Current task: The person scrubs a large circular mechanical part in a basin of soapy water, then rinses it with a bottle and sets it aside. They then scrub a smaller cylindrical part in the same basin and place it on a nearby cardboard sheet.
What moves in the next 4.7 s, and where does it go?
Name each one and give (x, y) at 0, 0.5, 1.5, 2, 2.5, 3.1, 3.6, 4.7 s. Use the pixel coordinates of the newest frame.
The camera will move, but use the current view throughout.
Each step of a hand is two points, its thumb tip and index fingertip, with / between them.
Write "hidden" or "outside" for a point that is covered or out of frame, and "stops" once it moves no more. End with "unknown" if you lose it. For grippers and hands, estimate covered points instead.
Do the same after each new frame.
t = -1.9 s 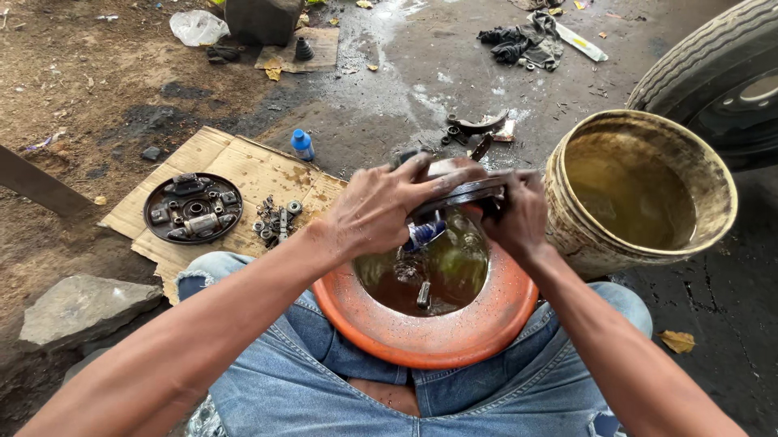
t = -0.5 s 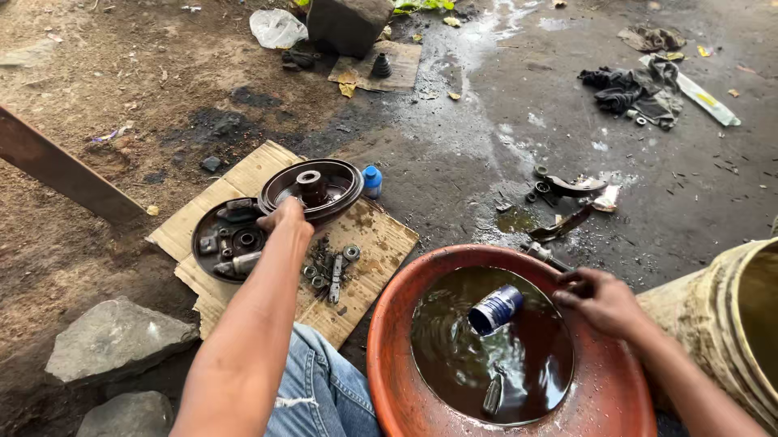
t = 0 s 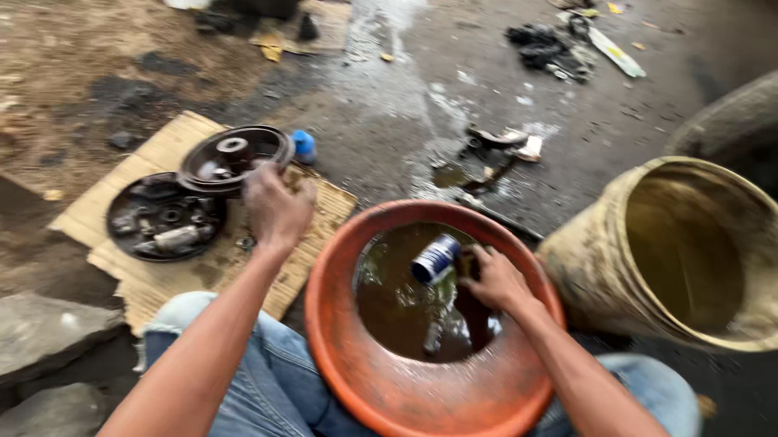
cut-off blue plastic bottle: (436, 259) (448, 259) (405, 307) (388, 341) stops
steel axle shaft: (501, 220) (489, 212) (496, 205) (432, 268) (398, 312) (394, 325) (400, 325) (429, 324)
small dark scrubbing pad: (468, 265) hidden hidden hidden hidden hidden (447, 307) (443, 298)
left hand: (305, 183)/(280, 176) (447, 283)/(438, 239) (402, 329)/(388, 291) (414, 272)/(412, 257) (383, 259)/(401, 258) (387, 262)/(385, 280) (382, 252)/(405, 287) (445, 354)/(446, 321)
right hand: (458, 281)/(465, 250) (508, 223)/(505, 207) (512, 216)/(517, 225) (453, 294)/(441, 298) (429, 346)/(448, 303) (470, 311)/(472, 271) (440, 325)/(461, 282) (446, 304)/(431, 295)

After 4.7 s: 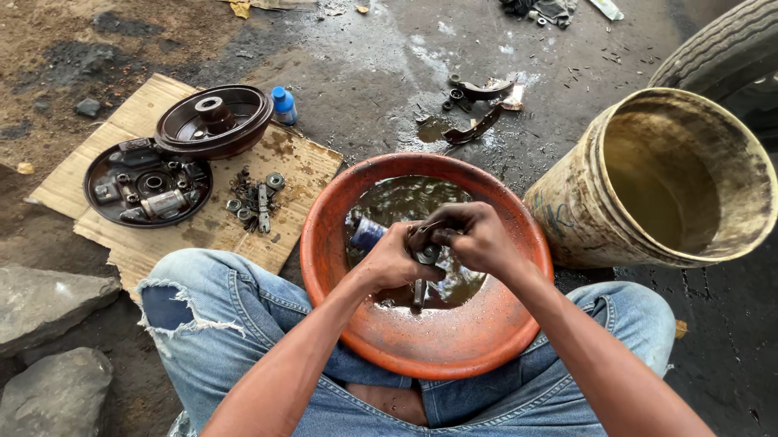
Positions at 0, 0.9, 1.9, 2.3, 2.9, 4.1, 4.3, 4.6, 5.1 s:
steel axle shaft: (423, 257) (402, 224) (394, 238) (392, 235) (386, 225) (374, 242) (383, 243) (377, 230) (374, 229)
small dark scrubbing pad: (435, 231) (439, 226) (418, 237) (418, 238) (444, 251) (399, 243) (406, 227) (409, 236) (402, 232)
left hand: (440, 281)/(439, 253) (424, 243)/(414, 209) (409, 252)/(406, 224) (418, 249)/(406, 213) (415, 223)/(407, 219) (384, 213)/(393, 202) (391, 220)/(402, 207) (392, 199)/(401, 199) (391, 202)/(400, 205)
right hand: (439, 236)/(424, 228) (448, 231)/(428, 220) (419, 234)/(404, 228) (421, 234)/(411, 225) (455, 262)/(448, 239) (387, 240)/(398, 238) (408, 228)/(403, 230) (406, 231)/(429, 223) (396, 232)/(411, 225)

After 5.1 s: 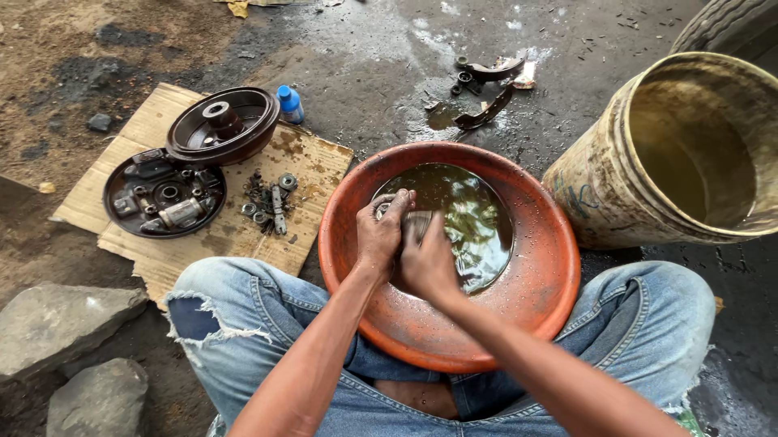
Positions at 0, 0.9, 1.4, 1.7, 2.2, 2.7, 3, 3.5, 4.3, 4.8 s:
steel axle shaft: (389, 225) (396, 230) (413, 219) (412, 223) (406, 232) (418, 235) (420, 234) (411, 238) (396, 220) (399, 243)
small dark scrubbing pad: (418, 225) (494, 231) (436, 198) (438, 208) (469, 220) (437, 224) (439, 224) (435, 219) (469, 224) (456, 244)
left hand: (405, 196)/(414, 198) (415, 209)/(399, 201) (421, 196)/(419, 194) (428, 207)/(420, 201) (424, 212)/(416, 216) (421, 196)/(420, 210) (418, 193)/(418, 201) (406, 199)/(411, 210) (346, 186)/(366, 195) (353, 182)/(365, 207)
right hand: (412, 226)/(427, 217) (491, 239)/(505, 231) (431, 201)/(447, 189) (439, 222)/(436, 218) (466, 224)/(478, 212) (433, 221)/(448, 203) (429, 212)/(453, 196) (430, 219)/(438, 212) (471, 226)/(484, 213) (456, 251)/(439, 244)

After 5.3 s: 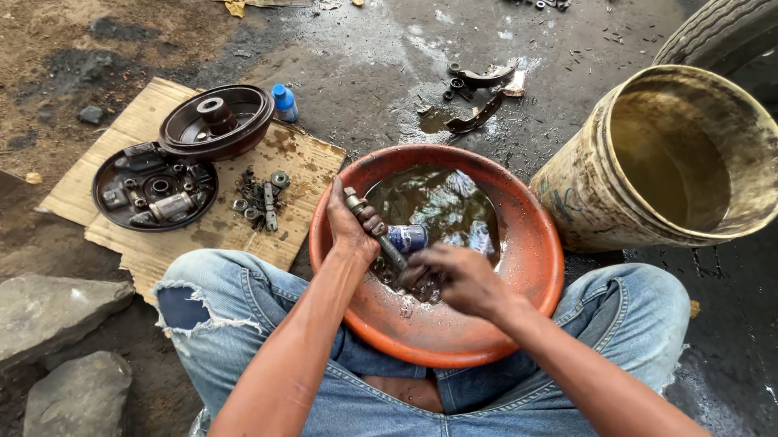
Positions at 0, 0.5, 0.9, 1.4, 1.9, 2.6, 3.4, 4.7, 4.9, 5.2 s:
steel axle shaft: (379, 237) (394, 255) (403, 261) (429, 264) (421, 267) (425, 267) (415, 265) (425, 260) (407, 272) (405, 267)
small dark scrubbing pad: (419, 276) (478, 223) (438, 221) (405, 236) (412, 240) (419, 232) (408, 234) (425, 227) (409, 230) (420, 233)
left hand: (334, 177)/(352, 202) (363, 179)/(372, 202) (367, 189)/(388, 209) (382, 198)/(401, 207) (384, 198)/(411, 203) (392, 190)/(398, 208) (380, 202)/(381, 213) (361, 198)/(405, 216) (372, 201)/(406, 216) (380, 203)/(391, 211)
right hand: (432, 272)/(410, 267) (492, 236)/(487, 218) (439, 224)/(428, 213) (418, 239)/(400, 220) (413, 241)/(407, 223) (435, 237)/(418, 219) (421, 242)/(414, 214) (429, 251)/(414, 233) (414, 241)/(416, 227) (431, 249)/(411, 217)

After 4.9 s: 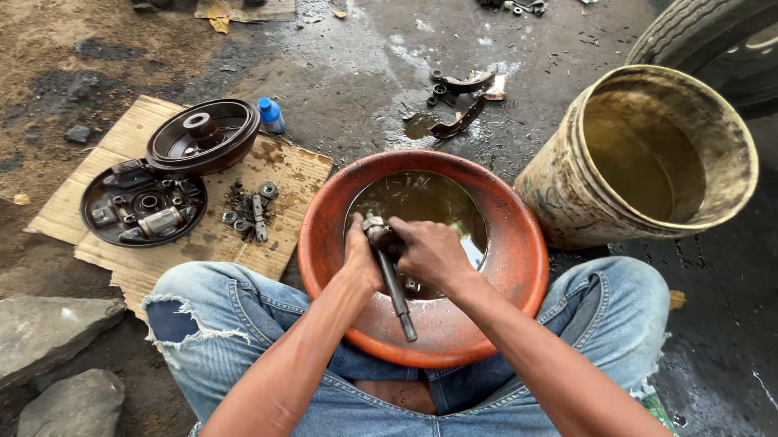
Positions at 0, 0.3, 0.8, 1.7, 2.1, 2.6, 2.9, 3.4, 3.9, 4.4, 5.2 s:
cut-off blue plastic bottle: (397, 248) (397, 248) (397, 248) (371, 243) (434, 209) (590, 101) (611, 162) (604, 142) (540, 120) (424, 187) (424, 189)
steel axle shaft: (391, 279) (388, 275) (388, 274) (341, 254) (361, 257) (366, 254) (370, 251) (377, 248) (376, 253) (380, 250) (379, 244)
left hand: (354, 211)/(388, 225) (362, 212)/(373, 220) (359, 216)/(373, 220) (297, 187)/(325, 207) (345, 184)/(357, 198) (359, 189)/(368, 202) (366, 193)/(372, 205) (380, 197)/(382, 208) (394, 205)/(397, 215) (405, 229)/(391, 203) (402, 251)/(391, 223)
right hand: (395, 248)/(396, 234) (412, 255)/(391, 225) (404, 244)/(407, 238) (393, 258)/(375, 221) (452, 223)/(427, 187) (566, 134)/(594, 90) (629, 181)/(628, 143) (603, 156)/(611, 142) (507, 157)/(527, 102) (435, 211)/(418, 166) (447, 203)/(423, 169)

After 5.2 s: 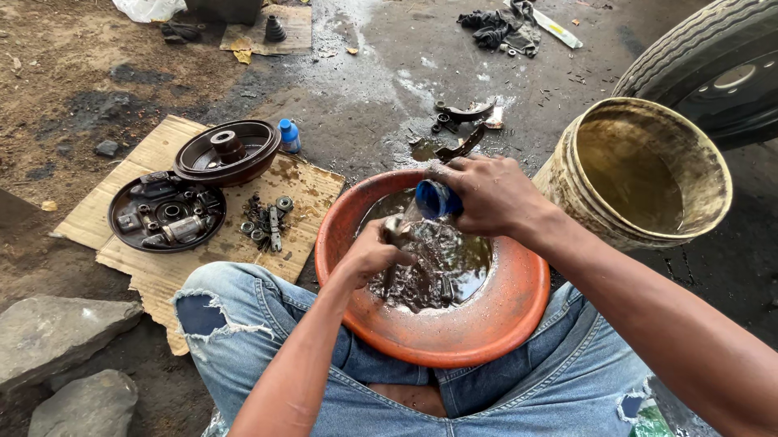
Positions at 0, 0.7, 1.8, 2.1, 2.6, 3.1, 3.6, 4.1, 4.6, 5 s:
cut-off blue plastic bottle: (438, 199) (427, 195) (620, 202) stops
steel axle shaft: (390, 252) (391, 239) (364, 211) (356, 217) (347, 221) (347, 216) (370, 232) (363, 226) (367, 222) (220, 222)
bunch of slim metal levers: hidden hidden hidden hidden (387, 279) (455, 242) (473, 237) (464, 246) stops
left hand: (413, 259)/(402, 234) (412, 239)/(388, 203) (380, 209)/(371, 190) (364, 210)/(353, 196) (352, 210)/(338, 199) (349, 203)/(333, 190) (371, 226)/(365, 204) (369, 218)/(358, 203) (365, 218)/(359, 197) (207, 199)/(206, 199)
right hand: (457, 212)/(437, 181) (451, 208)/(420, 166) (527, 188)/(523, 182) (409, 262)/(429, 244) (408, 280)/(396, 261) (452, 244)/(445, 220) (455, 234)/(464, 232) (444, 247)/(457, 248) (444, 251)/(452, 249) (450, 253)/(456, 250)

